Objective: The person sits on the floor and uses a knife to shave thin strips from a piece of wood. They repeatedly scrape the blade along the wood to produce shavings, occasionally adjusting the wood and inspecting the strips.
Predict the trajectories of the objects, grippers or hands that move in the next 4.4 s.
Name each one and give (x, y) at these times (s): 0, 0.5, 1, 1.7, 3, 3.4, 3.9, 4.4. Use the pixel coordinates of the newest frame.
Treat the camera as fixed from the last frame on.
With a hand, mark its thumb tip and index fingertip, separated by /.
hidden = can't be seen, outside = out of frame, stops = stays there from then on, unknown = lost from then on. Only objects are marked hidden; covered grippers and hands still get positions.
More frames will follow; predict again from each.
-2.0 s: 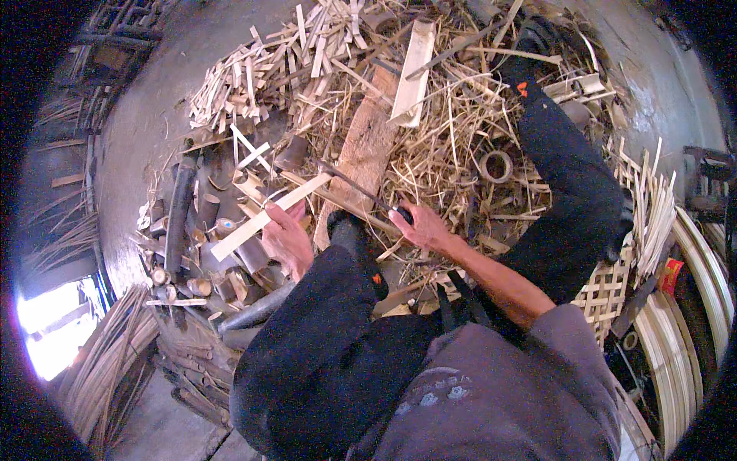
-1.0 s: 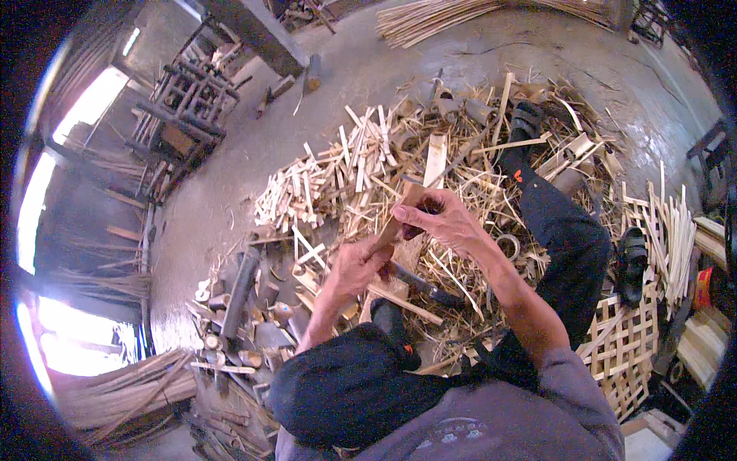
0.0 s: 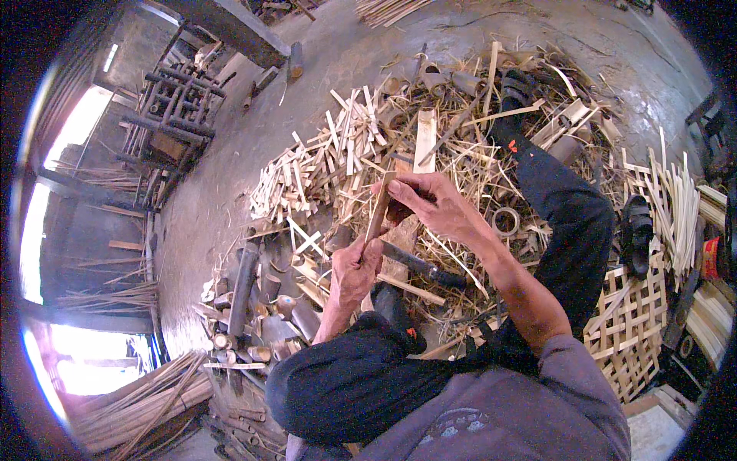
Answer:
flat narrow bamboo strip: (374, 225) (338, 226) (353, 193) (321, 220) (403, 257) (660, 142) hidden hidden
left hand: (374, 241)/(385, 240) (339, 222)/(356, 217) (361, 225)/(366, 221) (270, 192)/(290, 194) (369, 230)/(376, 224) (410, 269)/(418, 259) (427, 277)/(440, 268) (443, 300)/(458, 285)
right hand: (391, 190)/(381, 193) (409, 333)/(401, 325) (364, 208)/(368, 205) (386, 268)/(383, 251) (426, 281)/(430, 271) (655, 202)/(664, 195) (572, 165)/(575, 156) (433, 208)/(437, 213)

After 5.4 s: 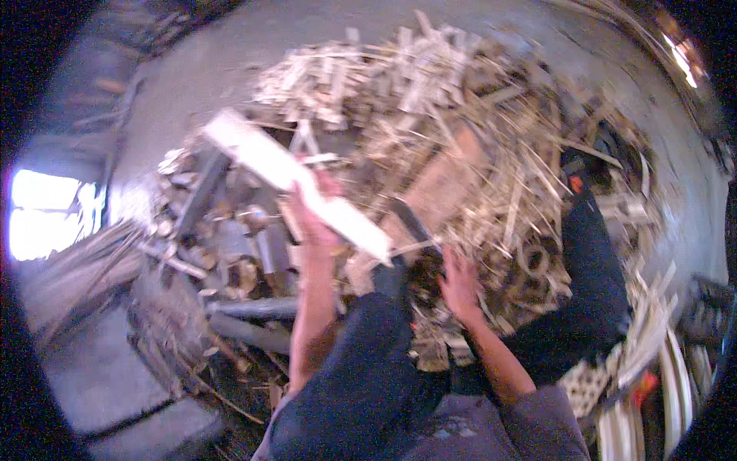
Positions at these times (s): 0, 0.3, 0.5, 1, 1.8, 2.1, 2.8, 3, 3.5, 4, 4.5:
large knife with black handle: (415, 227) (472, 253) (523, 187) (514, 179) (452, 179) (430, 160) (408, 174) (387, 177) (445, 209) (451, 115) (448, 201)
wide curved bamboo piece: (297, 184) (329, 171) (366, 170) (398, 170) (426, 203) (427, 200) (423, 190) (426, 189) (441, 210) (441, 238) (450, 172)
left hand: (293, 179)/(302, 161) (323, 180)/(337, 148) (378, 172)/(377, 169) (411, 183)/(402, 173) (430, 212)/(417, 210) (428, 213)/(410, 215) (425, 209)/(419, 201) (425, 212)/(419, 203) (417, 233)/(415, 215) outside (437, 119)/(428, 115)
right hand: (444, 277)/(450, 247) (473, 275)/(481, 254) (519, 253)/(535, 231) (526, 269)/(516, 241) (492, 255)/(475, 224) (479, 271)/(481, 229) (458, 288)/(480, 245) (447, 299)/(471, 257) (468, 275)/(481, 243) (555, 314)/(554, 223) (477, 243)/(485, 238)

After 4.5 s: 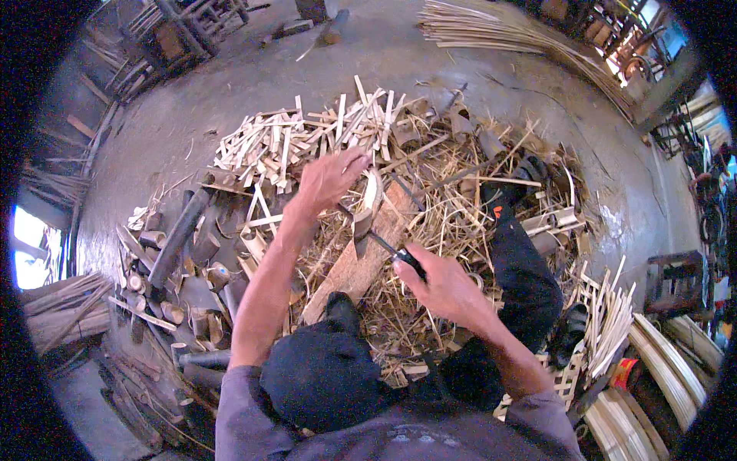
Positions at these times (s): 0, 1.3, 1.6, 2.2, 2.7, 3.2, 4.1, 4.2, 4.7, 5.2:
large knife with black handle: (378, 239) (384, 255) (350, 281) (300, 291) (364, 288) (288, 278) (274, 285) (287, 297) (319, 296) (357, 304)
wide curved bamboo piece: (365, 213) (410, 202) stops
narrow bamboo strip with dark skin: hidden hidden (279, 267) (279, 275) (289, 268) (286, 282) (292, 289) (295, 292) (294, 290) (291, 284)
left hand: (361, 171)/(355, 168) (224, 236)/(234, 222) (222, 247)/(229, 243) (229, 265)/(242, 269) (235, 251)/(243, 257) (205, 278)/(239, 267) (217, 274)/(239, 286) (211, 284)/(235, 297) (221, 282)/(244, 278) (221, 263)/(235, 256)
right hand: (398, 266)/(408, 263) (382, 287)/(397, 286) (359, 319)/(372, 312) (310, 314)/(317, 311) (360, 309)/(366, 312) (312, 315)/(321, 314) (308, 329)/(317, 324) (315, 335)/(325, 329) (336, 322)/(342, 319) (360, 320)/(368, 321)

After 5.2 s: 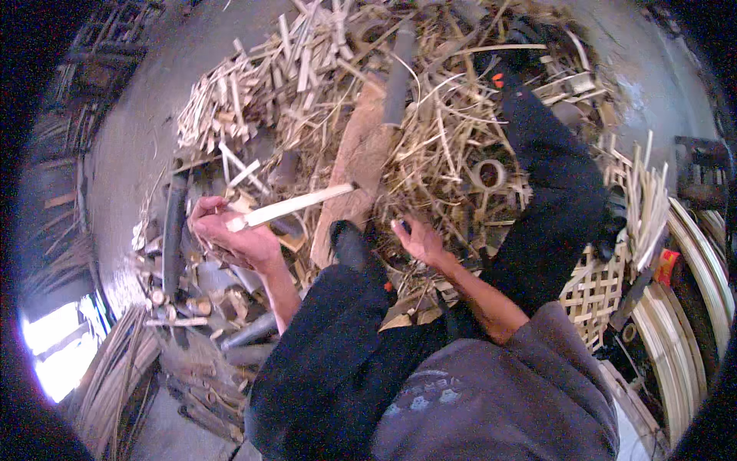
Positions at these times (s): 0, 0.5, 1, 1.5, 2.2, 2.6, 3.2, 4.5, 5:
large knife with black handle: (382, 207) (388, 221) (318, 167) (378, 200) (344, 210) (354, 190) (316, 202) (343, 186) (348, 189)
narrow bamboo strip with dark skin: (290, 206) (255, 196) (250, 186) (244, 175) (272, 216) (273, 211) (263, 208) (280, 192) (286, 190)
left hand: (196, 220)/(214, 205) (284, 173)/(292, 178) (263, 162)/(272, 170) (232, 185)/(247, 192) (179, 250)/(211, 238) (173, 245)/(207, 232) (180, 238)/(207, 231) (204, 211)/(230, 212) (214, 200)/(240, 204)
right hand: (392, 224)/(402, 223) (378, 226)/(383, 213) (344, 200)/(349, 175) (392, 232)/(405, 220) (350, 229)/(358, 223) (375, 216)/(385, 214) (355, 224)/(366, 221) (364, 214)/(370, 214) (364, 223)/(371, 224)

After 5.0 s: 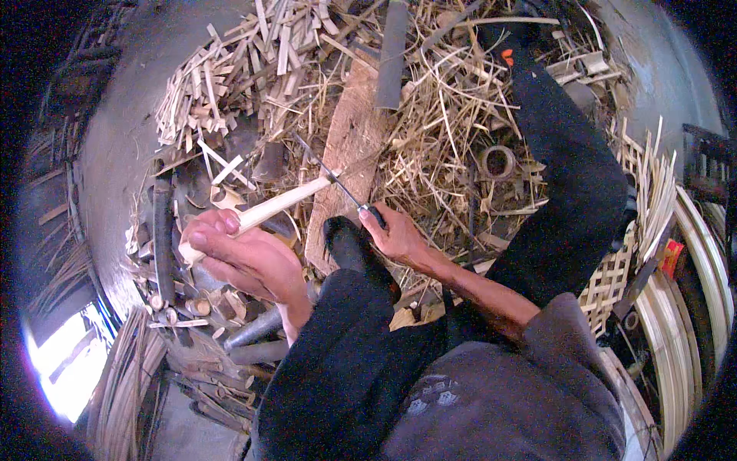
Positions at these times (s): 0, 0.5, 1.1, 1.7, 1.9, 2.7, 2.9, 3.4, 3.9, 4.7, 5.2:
large knife with black handle: (340, 184) (349, 188) (324, 212) (334, 205) (355, 181) (350, 159) (316, 144) (285, 201) (288, 210) (276, 190) (264, 191)
narrow bamboo strip with dark skin: (265, 211) (267, 223) (272, 224) (271, 220) (267, 224) (256, 196) (263, 204) (321, 217) (321, 214) (325, 216) (315, 224)
left hand: (186, 236)/(215, 233) (174, 265)/(208, 260) (175, 277)/(214, 268) (179, 263)/(217, 261) (176, 266)/(214, 260) (218, 185)/(227, 160) (230, 216)/(268, 180) (319, 223)/(338, 202) (325, 217)/(342, 199) (315, 222)/(343, 208) (302, 231)/(334, 207)
right hand: (359, 223)/(367, 221) (370, 217)/(377, 214) (342, 233)/(355, 219) (358, 229)/(367, 221) (379, 210)/(393, 204) (395, 241)/(395, 208) (390, 269)/(372, 192) (362, 261)/(376, 308) (363, 273)/(381, 315) (355, 297)/(338, 228) (355, 298)/(329, 228)

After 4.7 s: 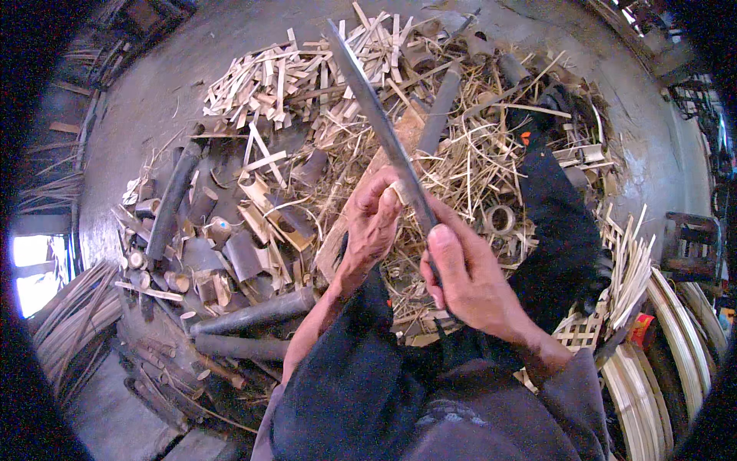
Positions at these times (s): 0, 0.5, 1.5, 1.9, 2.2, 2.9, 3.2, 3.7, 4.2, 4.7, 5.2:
large knife with black handle: (394, 150) (381, 149) (377, 208) (372, 206) (301, 204) (339, 185) (346, 202) (394, 204) (467, 140) (427, 146) (424, 150)
narrow bamboo strip with dark skin: (397, 192) (391, 194) (339, 219) (317, 199) (322, 193) (314, 192) (322, 197) (331, 175) (368, 153) (415, 174) (417, 174)
left hand: (393, 191)/(409, 193) (389, 190)/(403, 191) (275, 222)/(290, 232) (239, 190)/(262, 203) (245, 182)/(260, 197) (234, 181)/(250, 195) (240, 191)/(262, 206) (241, 146)/(272, 129) (344, 136)/(377, 139) (406, 172)/(419, 165) (410, 171)/(421, 168)
right hand: (433, 229)/(414, 196) (422, 240)/(409, 193) (392, 237)/(398, 235) (389, 251)/(395, 229) (352, 247)/(357, 234) (374, 224)/(381, 225) (379, 224)/(387, 227) (408, 231)/(407, 238) (466, 226)/(476, 175) (469, 194)/(449, 247) (466, 199)/(448, 246)

